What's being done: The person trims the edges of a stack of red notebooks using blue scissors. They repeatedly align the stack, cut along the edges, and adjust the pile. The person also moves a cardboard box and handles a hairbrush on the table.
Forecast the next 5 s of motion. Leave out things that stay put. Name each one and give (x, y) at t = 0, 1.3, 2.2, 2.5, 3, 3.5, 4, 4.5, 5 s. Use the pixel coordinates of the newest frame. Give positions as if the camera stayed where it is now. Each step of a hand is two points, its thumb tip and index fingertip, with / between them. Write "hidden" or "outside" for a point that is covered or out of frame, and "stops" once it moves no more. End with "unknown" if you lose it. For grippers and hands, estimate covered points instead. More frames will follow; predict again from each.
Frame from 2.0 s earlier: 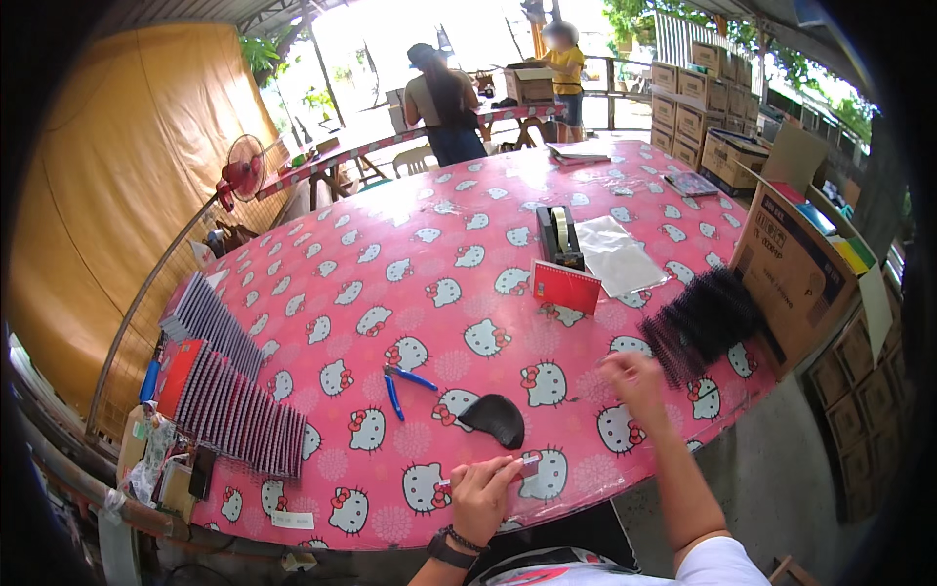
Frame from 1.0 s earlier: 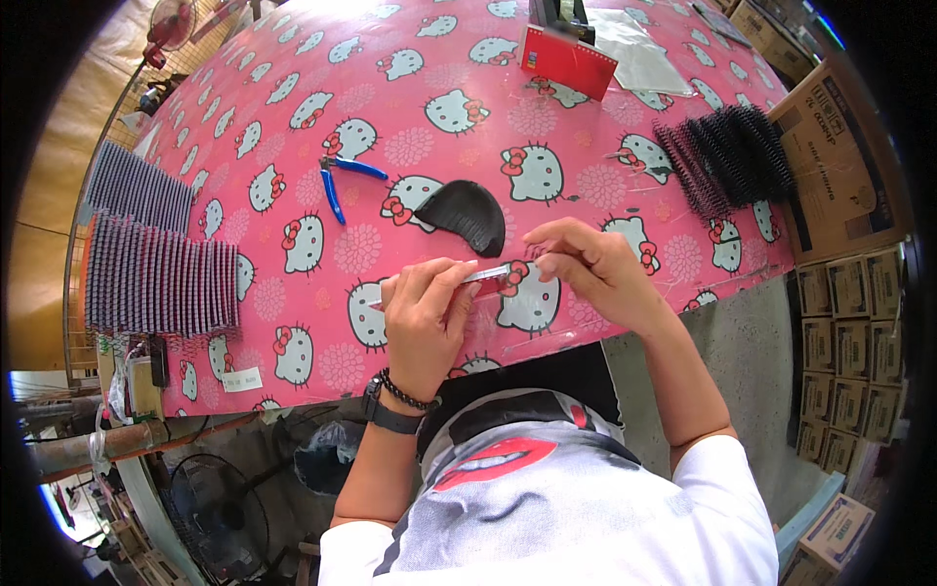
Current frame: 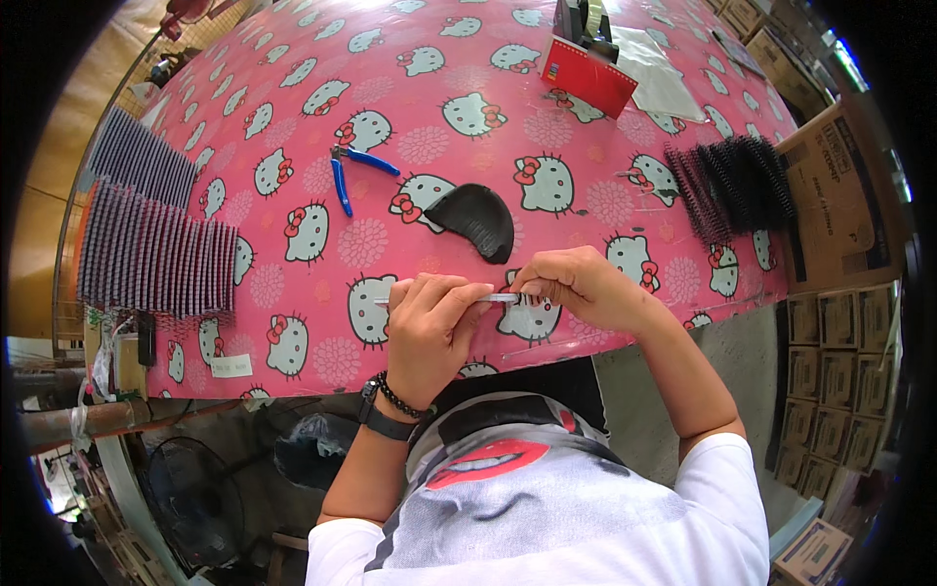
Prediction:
red notebook: (451, 299) (450, 312) (445, 316) (455, 308) (456, 307) (457, 307) (455, 310) (452, 318) (446, 316)
black spiral coil: (553, 296) (555, 340) (544, 311) (552, 307) (557, 297) (557, 313) (565, 320) (549, 341) (529, 326)
black curved brush-like pad: (474, 220) (453, 244) (533, 255) (543, 222) (556, 221) (556, 221) (539, 230) (522, 314) (505, 294)
left hand: (483, 305)/(486, 289) (516, 334)/(506, 314) (474, 322)/(471, 309) (487, 314)/(482, 305) (485, 315)/(476, 303) (484, 319)/(473, 302) (501, 321)/(492, 304) (476, 333)/(465, 312) (475, 317)/(415, 263)
right hand: (527, 297)/(520, 285) (462, 278)/(440, 221) (535, 281)/(512, 235) (529, 263)/(543, 208) (496, 320)/(492, 291) (493, 317)/(482, 268) (529, 259)/(534, 211) (532, 329)/(504, 312) (504, 305)/(493, 289)

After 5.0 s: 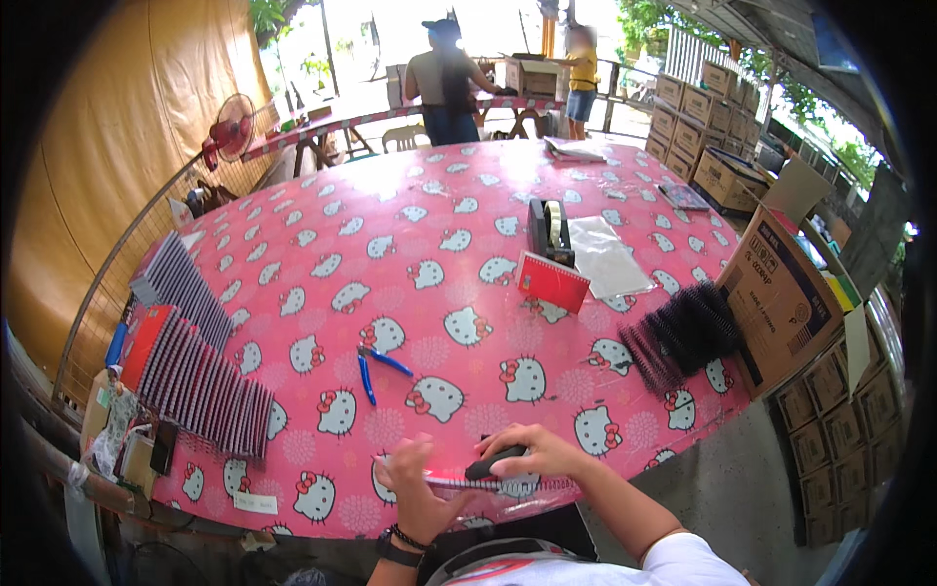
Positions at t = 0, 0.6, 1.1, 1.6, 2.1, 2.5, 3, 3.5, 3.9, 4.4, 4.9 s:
red notebook: (451, 481) (443, 474) (463, 479) (461, 473) (456, 482) (270, 425) (142, 337) (137, 345) stops
red notebook: (552, 281) (552, 281) (552, 281) (552, 281) (552, 281) (552, 281) (552, 281) (544, 280) (457, 456) (466, 462) (448, 463)
black spiral coil: (515, 485) (502, 480) (482, 475) (472, 453) (458, 464) (265, 397) (155, 339) hidden hidden hidden hidden
black curved brush-like pad: (495, 463) (483, 470) (455, 456) (486, 409) stops
left hand: (473, 482)/(427, 443) (470, 485)/(434, 468) (474, 484)/(435, 462) (467, 464)/(454, 454) (468, 468)/(450, 456) (235, 432)/(220, 403) (114, 345)/(95, 346) (181, 350)/(160, 316) (439, 466)/(426, 439) (469, 474)/(483, 453) (461, 466)/(471, 453)
right hand: (495, 471)/(486, 461) (499, 479)/(475, 472) (462, 464)/(453, 446) (455, 459)/(455, 435) (457, 467)/(466, 452) (469, 441)/(477, 379) (557, 358)/(556, 347) (556, 286)/(568, 284) (495, 453)/(495, 444) (583, 361)/(586, 355) (646, 329)/(654, 329)

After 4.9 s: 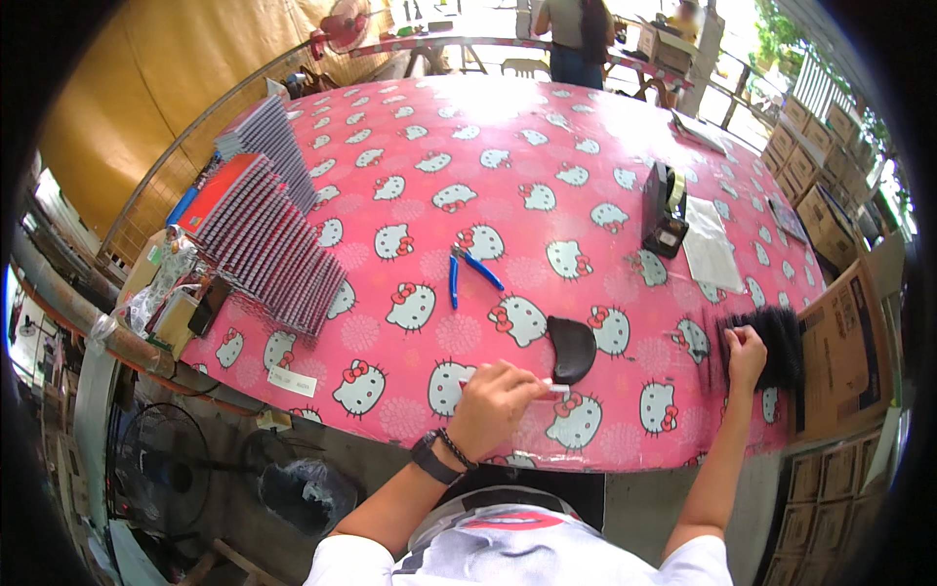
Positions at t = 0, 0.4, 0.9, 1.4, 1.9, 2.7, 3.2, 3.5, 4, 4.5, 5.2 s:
red notebook: (520, 388) (529, 379) (530, 379) (530, 379) (531, 381) (528, 394) (521, 408) (520, 398) (518, 382) stops
black spiral coil: (728, 349) (668, 344) (612, 382) (610, 378) (607, 391) (613, 423) (598, 443) (598, 435) (578, 422) (563, 408) (541, 389)
black curved brush-like pad: (572, 349) (572, 349) (572, 349) (572, 349) (572, 349) (564, 351) (563, 350) (570, 395) (569, 380) (562, 376) (530, 356)
left hand: (530, 396)/(547, 385) (535, 392)/(543, 376) (533, 394)/(545, 381) (533, 394)/(544, 383) (535, 397)/(544, 384) (551, 413)/(546, 401) (534, 418)/(529, 396) (519, 415)/(512, 400) (515, 394)/(481, 337) (522, 391)/(501, 364) (523, 384)/(504, 359)
right hand: (730, 330)/(736, 333) (653, 354)/(645, 333) (591, 396)/(589, 381) (593, 391)/(593, 378) (589, 403)/(581, 390) (572, 380)/(550, 340) (560, 374)/(565, 343) (577, 407)/(556, 386) (582, 392)/(558, 377) (590, 382)/(551, 375) (549, 362)/(531, 351)

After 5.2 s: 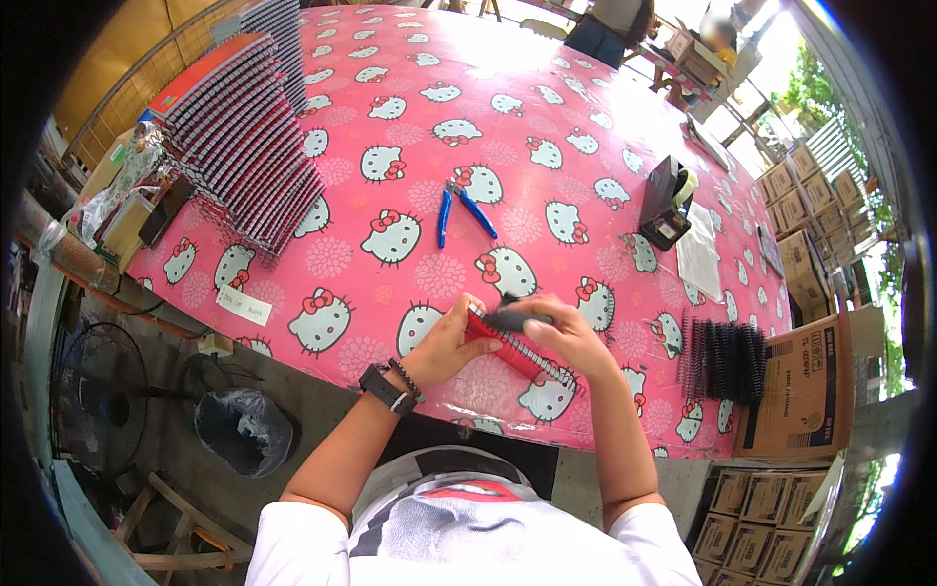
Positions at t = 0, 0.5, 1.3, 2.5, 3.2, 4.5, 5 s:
red notebook: (505, 344) (513, 330) (432, 335) (201, 81) (205, 74) stops
black spiral coil: (530, 355) (526, 326) (425, 314) (224, 92) (220, 77) stops
black curved brush-like pad: (515, 316) (557, 298) stops
blue-handled cutters: (462, 209) (462, 209) (462, 209) (462, 209) (462, 211) (227, 126) (226, 133)
left hand: (498, 344)/(481, 313) (501, 336)/(490, 303) (450, 326)/(428, 301) (135, 110)/(188, 89) (211, 496)/(212, 496) (192, 136)/(177, 151) (189, 141)/(176, 152)
right hand: (539, 327)/(515, 311) (510, 334)/(520, 292) (439, 321)/(432, 296) (275, 26)/(274, 54) (447, 226)/(494, 203) (255, 149)/(269, 105) (253, 164)/(272, 133)

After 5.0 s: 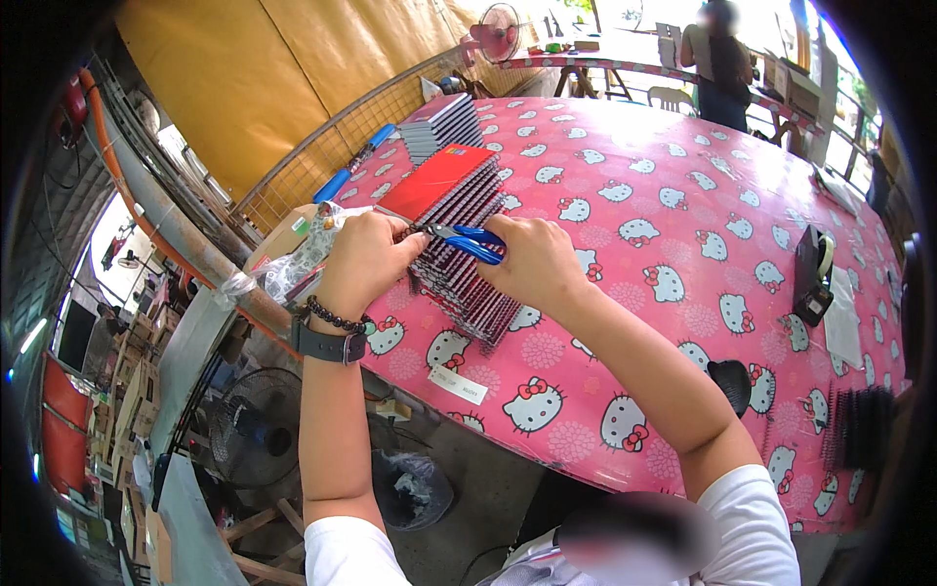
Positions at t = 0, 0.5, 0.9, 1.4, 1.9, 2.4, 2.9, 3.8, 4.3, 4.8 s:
blue-handled cutters: (466, 239) (476, 242) (488, 241) (482, 252) (480, 260) (482, 263) (475, 274) (484, 266) (492, 271) (553, 348)
bunch of black coil offcuts: hidden hidden hidden hidden (410, 259) (403, 264) (395, 267) (390, 267) (392, 268) (421, 341)
left hand: (425, 239)/(407, 245) (426, 246)/(416, 255) (426, 252)/(414, 258) (421, 256)/(416, 258) (424, 262)/(412, 263) (414, 250)/(414, 252) (399, 253)/(407, 254) (401, 252)/(395, 256) (402, 255)/(400, 259) (409, 327)/(433, 339)
right hand: (488, 267)/(501, 241) (493, 267)/(504, 227) (502, 264)/(514, 239) (502, 276)/(505, 240) (496, 281)/(506, 255) (500, 280)/(510, 258) (496, 291)/(498, 259) (499, 291)/(510, 255) (509, 289)/(517, 267) (556, 366)/(570, 325)

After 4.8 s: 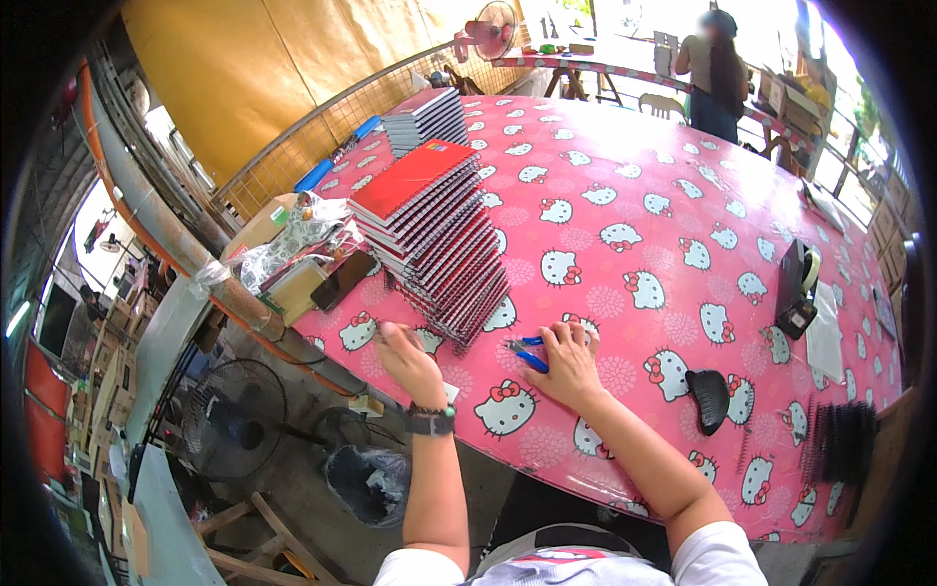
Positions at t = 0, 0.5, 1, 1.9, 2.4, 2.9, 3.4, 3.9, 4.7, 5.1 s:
blue-handled cutters: (527, 350) (527, 357) (527, 357) (527, 357) (540, 353) (523, 319) (462, 286) (470, 283) stops
bunch of black coil offcuts: (392, 338) (550, 350) (551, 359) (376, 445) hidden hidden hidden hidden hidden hidden
left hand: (381, 324)/(406, 337) (502, 315)/(474, 301) (405, 269)/(394, 279) (358, 435)/(367, 437) (367, 375)/(356, 361) (436, 268)/(415, 271) (424, 282)/(414, 280) (422, 281)/(413, 281) (418, 286)/(410, 288) (420, 289)/(411, 293)
right hand: (530, 368)/(546, 327) (558, 324)/(540, 334) (553, 335)/(541, 340) (492, 432)/(480, 418) (552, 391)/(559, 330) (521, 325)/(515, 318) (479, 307)/(483, 272) (481, 305)/(496, 288) (481, 310)/(495, 291) (485, 309)/(490, 276)

